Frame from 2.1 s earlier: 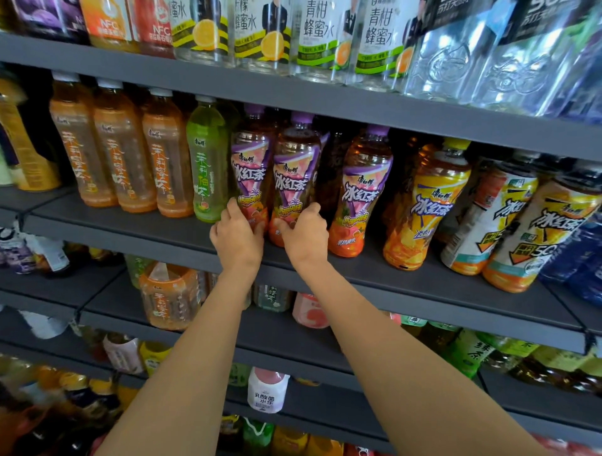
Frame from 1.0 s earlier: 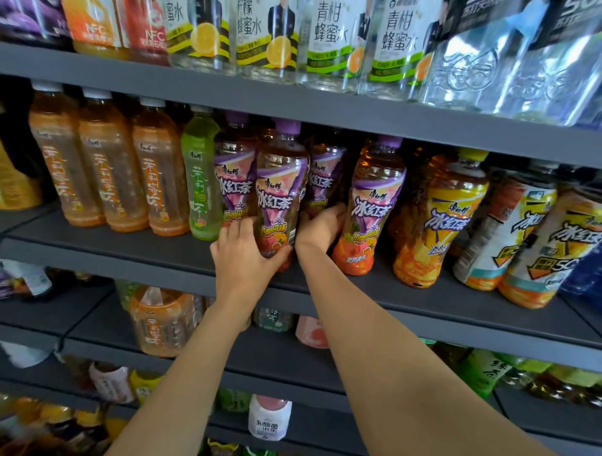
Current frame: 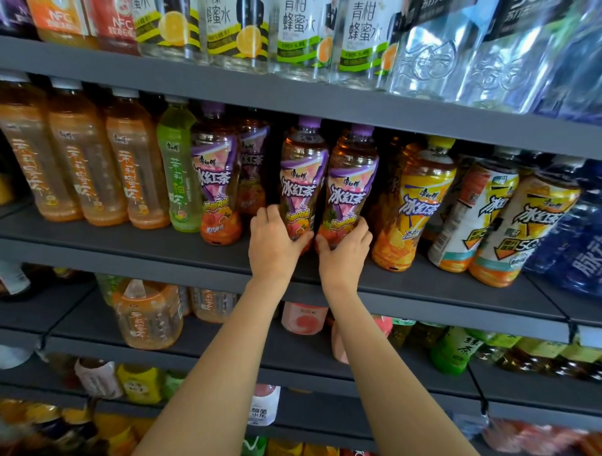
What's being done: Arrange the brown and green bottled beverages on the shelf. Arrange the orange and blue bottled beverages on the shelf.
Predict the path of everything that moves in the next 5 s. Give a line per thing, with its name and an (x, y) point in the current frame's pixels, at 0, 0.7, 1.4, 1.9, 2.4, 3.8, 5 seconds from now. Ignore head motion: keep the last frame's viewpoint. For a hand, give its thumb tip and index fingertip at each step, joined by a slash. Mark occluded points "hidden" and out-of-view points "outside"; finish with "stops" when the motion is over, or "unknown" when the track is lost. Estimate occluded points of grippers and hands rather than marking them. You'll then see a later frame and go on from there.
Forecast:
purple-label iced tea bottle: (216, 177) (193, 179) (181, 178) (255, 183) (253, 179) (261, 187) (261, 187)
white and yellow iced tea bottle: (474, 212) (474, 212) (474, 212) (474, 212) (474, 212) (465, 209) (446, 229)
white and yellow iced tea bottle: (525, 224) (525, 224) (525, 224) (525, 224) (525, 224) (528, 225) (541, 233)
left hand: (311, 226)/(277, 202) (213, 212)/(172, 196) (203, 212)/(165, 196) (269, 212)/(234, 194) (269, 210)/(231, 194) (478, 238)/(437, 221) (457, 270)/(427, 248)
right hand: (320, 235)/(359, 215) (234, 188)/(264, 174) (238, 215)/(275, 190) (317, 207)/(354, 175) (321, 220)/(375, 188) (494, 254)/(514, 244) (447, 227)/(467, 207)

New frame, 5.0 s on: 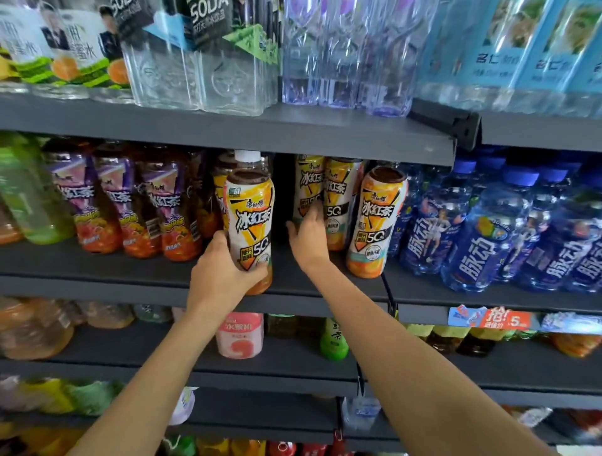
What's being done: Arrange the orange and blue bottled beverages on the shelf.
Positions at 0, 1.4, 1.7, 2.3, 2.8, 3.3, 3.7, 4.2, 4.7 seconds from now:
white and yellow iced tea bottle: (249, 224) (290, 215) (299, 211) (303, 208) (305, 207) (304, 194) stops
white and yellow iced tea bottle: (376, 220) (382, 210) (377, 216) (351, 214) (348, 213) (323, 222) (314, 224) (314, 225) (341, 221)
white and yellow iced tea bottle: (340, 200) (340, 200) (340, 200) (340, 200) (340, 200) (340, 200) (353, 195) (348, 194) hidden
left hand: (267, 261)/(238, 243) (302, 249)/(278, 227) (307, 238)/(288, 222) (310, 237)/(292, 221) (310, 237)/(293, 225) (338, 235)/(310, 209) (326, 237)/(299, 208) (324, 237)/(301, 209) (354, 230)/(323, 208)
right hand: (291, 220)/(315, 200) (357, 228)/(382, 204) (354, 239)/(384, 230) (336, 241)/(356, 229) (327, 237)/(362, 230) (321, 259)/(338, 244) (338, 222)/(363, 216) (331, 222)/(352, 219) (341, 263)/(345, 232)

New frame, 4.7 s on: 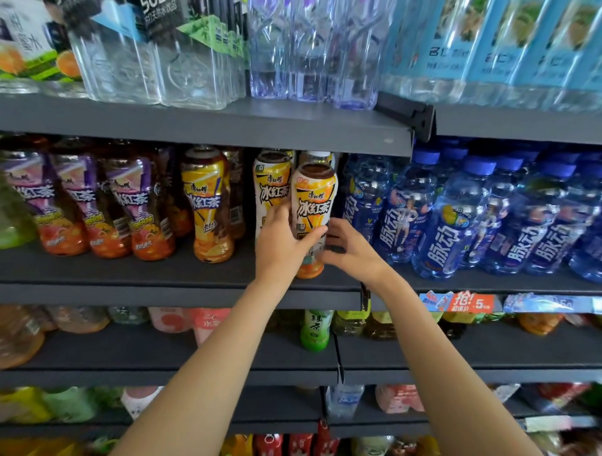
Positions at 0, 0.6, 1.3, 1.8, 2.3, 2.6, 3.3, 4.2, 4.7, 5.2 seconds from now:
white and yellow iced tea bottle: (273, 193) (273, 201) (272, 207) stops
blue drink bottle with yellow fruit label: (365, 199) (365, 199) (365, 199) (368, 197) (377, 197) (374, 200) (376, 205) (385, 217) stops
blue drink bottle with lime label: (452, 218) (452, 218) (452, 218) (452, 218) (452, 218) (452, 218) (430, 219) (425, 198) (432, 194) (432, 193)
left hand: (324, 223)/(294, 202) (277, 239)/(252, 219) (347, 241)/(347, 214) (368, 228)/(336, 202) (376, 228)/(347, 221) (376, 231)/(346, 220) (377, 238)/(358, 221) (392, 249)/(349, 218) stops
right hand: (313, 256)/(317, 225) (302, 240)/(322, 229) (382, 226)/(401, 199) (393, 224)/(432, 170) (404, 228)/(441, 174) (408, 216)/(443, 179) (446, 204)/(485, 168) (443, 193)/(478, 159) (404, 205)/(427, 178) (400, 210)/(430, 162)

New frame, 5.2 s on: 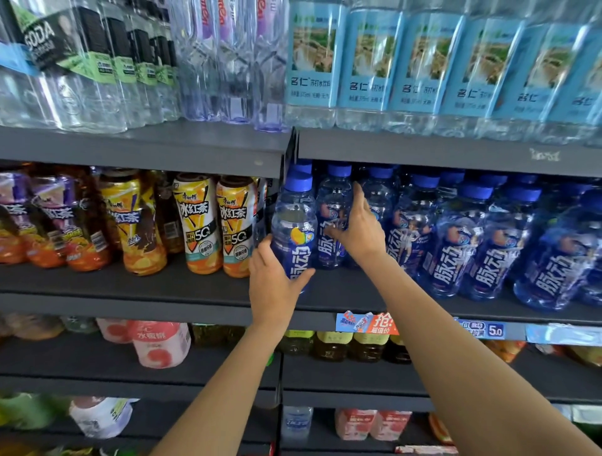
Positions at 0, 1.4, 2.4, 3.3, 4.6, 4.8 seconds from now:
blue drink bottle with yellow fruit label: (294, 233) (300, 231) (295, 230) (298, 214) stops
blue drink bottle with lime label: (375, 212) (377, 236) (336, 246) (329, 248) stops
blue drink bottle with peach label: hidden hidden (386, 207) (380, 195) (371, 207) (372, 208)
left hand: (313, 266)/(271, 236) (318, 262)/(276, 232) (309, 267)/(270, 231) (352, 246)/(314, 184) stops
right hand: (327, 227)/(357, 181) (371, 246)/(396, 196) (326, 254)/(356, 220) (375, 207)/(406, 191) (346, 242)/(358, 221) (342, 246)/(358, 227)

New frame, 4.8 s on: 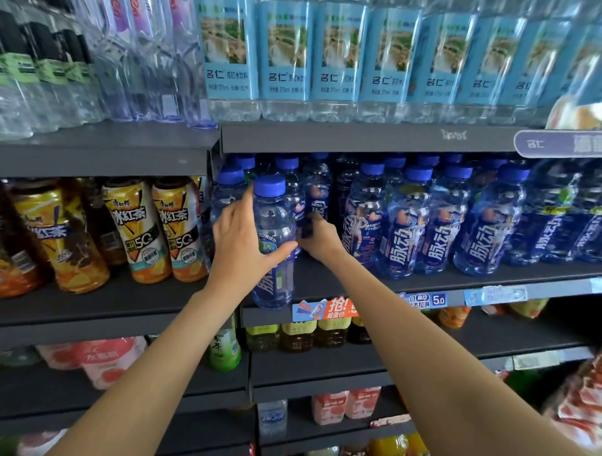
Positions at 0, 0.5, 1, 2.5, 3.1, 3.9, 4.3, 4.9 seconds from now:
blue drink bottle with yellow fruit label: (226, 207) (226, 207) (237, 228) (241, 228) (242, 224) (242, 224) (252, 225) (250, 225)
blue drink bottle with lime label: (273, 242) (286, 234) (287, 227) (291, 223) stops
blue drink bottle with peach label: (364, 216) (364, 216) (364, 216) (324, 207) (325, 208) hidden hidden hidden
blue drink bottle with peach label: (404, 223) (404, 223) (404, 223) (404, 223) (383, 226) (335, 225) (337, 225) (340, 225)
left hand: (296, 239)/(252, 182) (311, 226)/(261, 180) (256, 265)/(219, 226) (255, 265)/(225, 229) (291, 273)/(266, 238) (283, 256)/(263, 229) (271, 253)/(230, 236) (263, 244)/(231, 224)
right hand: (293, 238)/(309, 217) (291, 277)/(294, 241) (283, 258)/(296, 232) (328, 215)/(344, 168) (370, 218)/(413, 188) (319, 249)/(349, 232) (320, 249)/(351, 231) (329, 255)/(358, 223)

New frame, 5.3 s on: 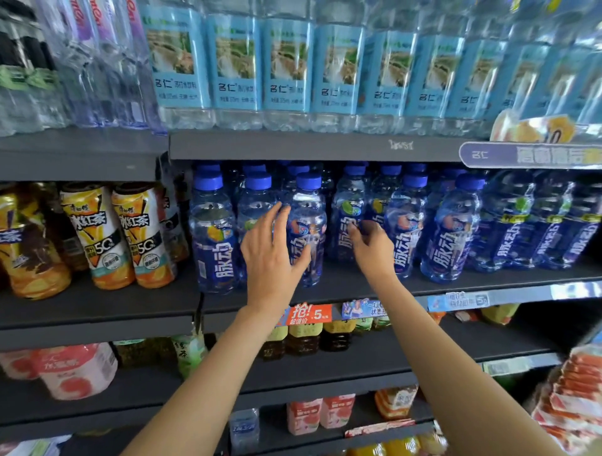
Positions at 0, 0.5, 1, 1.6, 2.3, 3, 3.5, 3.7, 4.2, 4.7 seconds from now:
blue drink bottle with peach label: (404, 226) (404, 226) (417, 211) (344, 227) (340, 224) (343, 218) stops
blue drink bottle with lime label: (349, 213) (332, 208) (344, 207) hidden hidden hidden hidden hidden hidden hidden
blue drink bottle with yellow fruit label: (382, 202) (382, 202) (382, 202) (382, 202) (382, 202) (382, 202) (382, 202) (382, 212) (362, 213) (372, 212)
left hand: (308, 240)/(285, 206) (315, 246)/(291, 205) (315, 246)/(289, 214) (310, 251)/(290, 217) (312, 252)/(291, 217) (281, 289)/(269, 258) (308, 280)/(311, 248) (339, 275)/(337, 232) (353, 241)/(338, 193) (355, 236)/(338, 188)
right hand: (347, 225)/(360, 226) (321, 230)/(343, 221) (383, 217)/(399, 186) (339, 239)/(364, 190) (327, 247)/(356, 223) (290, 236)/(318, 182) (358, 215)/(373, 196) (376, 232)/(408, 220) (354, 236)/(371, 218) (390, 225)/(401, 202)

